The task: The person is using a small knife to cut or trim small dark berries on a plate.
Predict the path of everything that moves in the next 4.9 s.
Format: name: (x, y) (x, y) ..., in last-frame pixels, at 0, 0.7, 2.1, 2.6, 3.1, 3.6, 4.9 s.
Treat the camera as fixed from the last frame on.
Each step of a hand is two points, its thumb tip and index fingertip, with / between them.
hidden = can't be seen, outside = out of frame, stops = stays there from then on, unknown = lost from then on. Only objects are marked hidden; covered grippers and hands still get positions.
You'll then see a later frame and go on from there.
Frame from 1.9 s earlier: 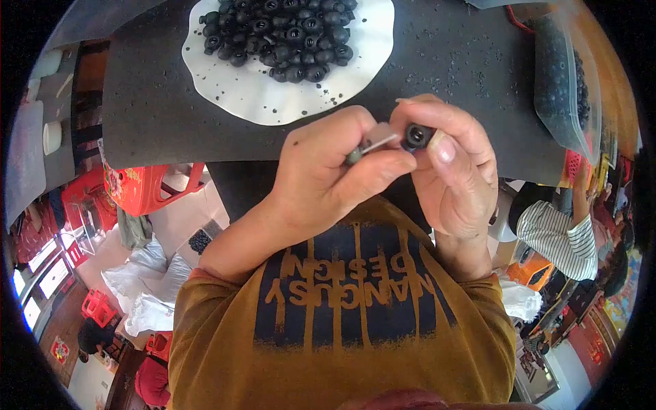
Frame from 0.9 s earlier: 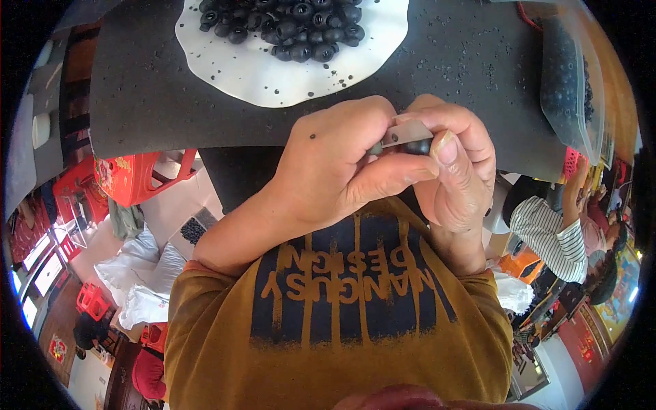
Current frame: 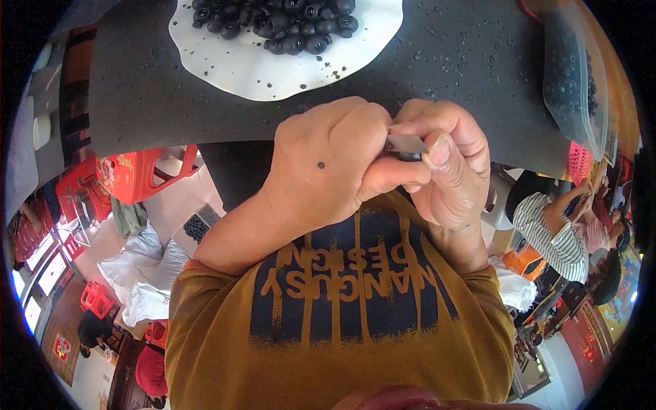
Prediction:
small knife: (402, 145) (388, 131) (382, 149) (388, 146) (393, 155) (382, 131) (404, 124)
small dark berry: (409, 156) (399, 148) (567, 93) hidden hidden hidden hidden
small dark berry: hidden hidden hidden hidden outside (463, 71) (413, 135)
left hand: (422, 182)/(372, 141) (418, 190)/(362, 143) (402, 179)/(352, 155) (401, 158)/(356, 153) (395, 157)/(358, 152) (398, 143)/(359, 139) (435, 175)/(373, 127)
right hand: (433, 142)/(396, 139) (426, 130)/(404, 126) (584, 101)/(574, 95) outside outside (481, 65)/(464, 53) (437, 107)/(419, 119)

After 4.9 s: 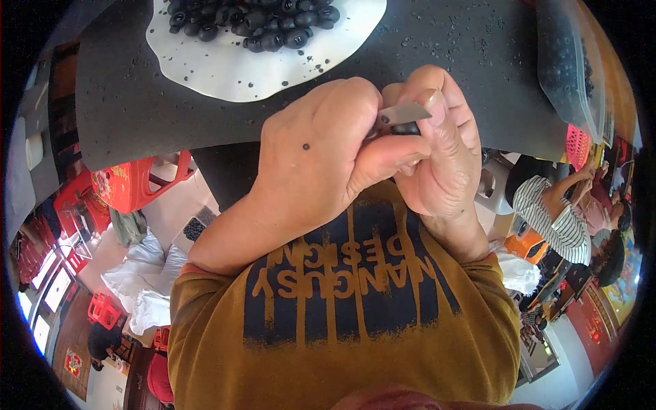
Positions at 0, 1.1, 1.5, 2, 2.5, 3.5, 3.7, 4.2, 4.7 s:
small knife: (396, 116) (397, 131) (407, 147) (386, 133) (382, 141) (379, 147) (371, 133) (393, 120) (386, 128)
small dark berry: (406, 128) (400, 144) (405, 130) hidden hidden hidden hidden hidden hidden
small dark berry: hidden hidden hidden hidden hidden outside outside (410, 136) (405, 145)
left hand: (432, 169)/(364, 121) (423, 170)/(355, 129) (426, 171)/(357, 139) (408, 186)/(339, 149) (402, 187)/(337, 151) (398, 187)/(337, 151) (402, 190)/(337, 144) (428, 182)/(357, 135) (417, 192)/(356, 144)
right hand: (431, 96)/(412, 110) (425, 114)/(417, 129) (430, 108)/(425, 122) unknown

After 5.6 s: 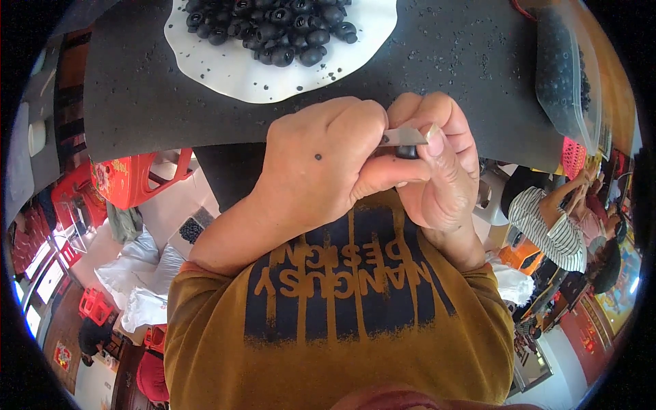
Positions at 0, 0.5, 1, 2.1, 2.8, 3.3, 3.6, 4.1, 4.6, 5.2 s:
small knife: (398, 137) (399, 159) (382, 144) (389, 145) (392, 148) (388, 161) (394, 162) (392, 162) (385, 164) (365, 119)
small dark berry: (407, 152) (400, 145) (398, 163) (539, 103) hidden hidden hidden hidden hidden hidden
small dark berry: hidden hidden hidden hidden hidden hidden hidden hidden outside (407, 111)
left hand: (417, 181)/(365, 146) (417, 195)/(356, 151) (408, 214)/(345, 150) (410, 192)/(353, 150) (407, 176)/(356, 147) (397, 183)/(350, 158) (401, 184)/(354, 157) (406, 183)/(353, 158) (401, 187)/(349, 161) (415, 174)/(366, 139)
right hand: (428, 136)/(415, 137) (425, 140)/(407, 141) (424, 144)/(401, 145) (538, 109)/(534, 107) outside outside outside outside (379, 10)/outside (441, 105)/(391, 84)

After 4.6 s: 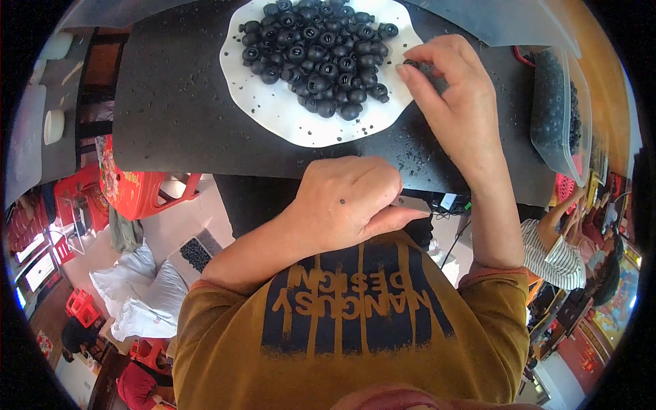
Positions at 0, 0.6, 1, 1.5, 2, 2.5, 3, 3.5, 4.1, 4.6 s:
small knife: (408, 203) (399, 169) (419, 180) (419, 179) (417, 198) (404, 175) (400, 173) (402, 180) (399, 152) (389, 179)
small dark berry: (411, 65) (430, 164) (432, 193) (427, 194) (420, 190) hidden hidden hidden hidden hidden
small dark berry: (387, 31) (387, 31) (387, 31) (387, 31) (387, 31) (387, 31) (389, 29) (410, 90) (426, 169) (410, 168)
left hand: (419, 221)/(379, 199) (434, 211)/(396, 183) (441, 227)/(390, 192) (434, 221)/(390, 186) (428, 218)/(386, 195) (416, 199)/(374, 180) (410, 190)/(372, 176) (406, 193)/(373, 181) (416, 171)/(397, 179) (420, 194)/(399, 185)
right hand: (410, 75)/(417, 63) (455, 161)/(419, 142) (457, 180)/(434, 176) (450, 181)/(437, 187) (443, 179)/(435, 188) (596, 133)/(595, 132) (426, 32)/(413, 8) (419, 40)/(416, 26) (437, 197)/(434, 136) (451, 188)/(441, 134)

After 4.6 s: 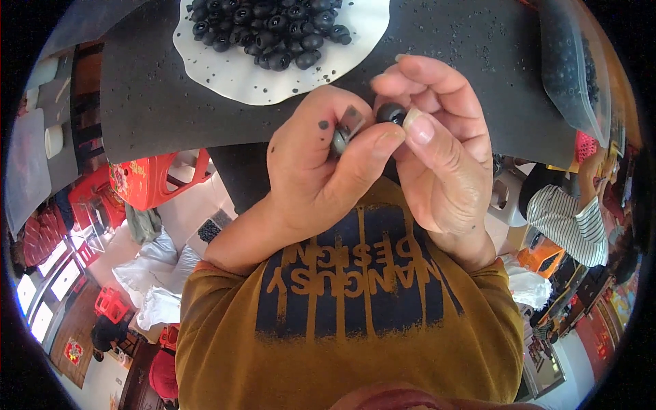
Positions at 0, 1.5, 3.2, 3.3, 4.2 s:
small knife: (348, 124) (376, 133) (372, 144) (372, 145) (388, 154)
small dark berry: (391, 115) (386, 144) (385, 154) (385, 155) (386, 139)
left hand: (391, 138)/(363, 130) (410, 182)/(351, 134) (409, 184)/(347, 144) (408, 185)/(348, 144) (411, 181)/(357, 143)
right hand: (425, 124)/(407, 60) (411, 120)/(385, 110) (408, 132)/(390, 139) (408, 133)/(391, 139) (410, 126)/(397, 136)

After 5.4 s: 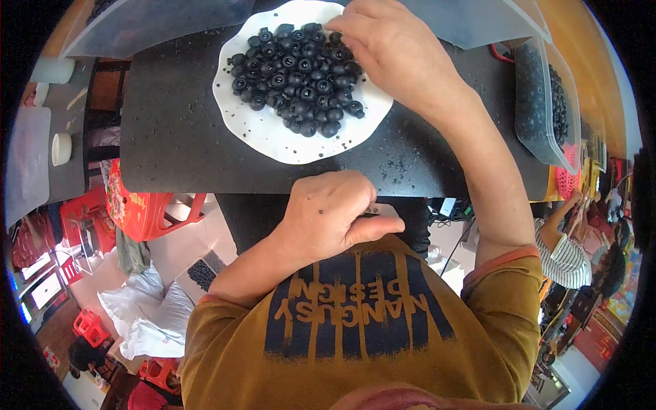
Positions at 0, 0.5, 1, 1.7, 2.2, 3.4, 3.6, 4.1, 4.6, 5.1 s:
small knife: (381, 210) (382, 211) (359, 203) (383, 281) (402, 234) (403, 176) (393, 173) (394, 173) (393, 178) (384, 174)
small dark berry: hidden (342, 39) (429, 174) (396, 308) (416, 254) (550, 125) hidden hidden hidden hidden
small dark berry: hidden hidden hidden hidden hidden hidden hidden hidden (324, 18) (347, 28)
left hand: (394, 229)/(360, 209) (395, 230)/(361, 209) (394, 226)/(362, 211) (406, 318)/(368, 278) (426, 278)/(377, 239) (422, 212)/(376, 192) (408, 193)/(373, 187) (402, 191)/(375, 183) (394, 195)/(367, 185) (397, 188)/(371, 186)
right hand: (365, 36)/(352, 26) (356, 40)/(352, 30) (435, 190)/(436, 158) (418, 305)/(392, 289) (439, 245)/(419, 238) (556, 130)/(551, 122) (571, 102)/(574, 100) (341, 18)/(323, 5) (336, 22)/(325, 13) (359, 38)/(351, 25)

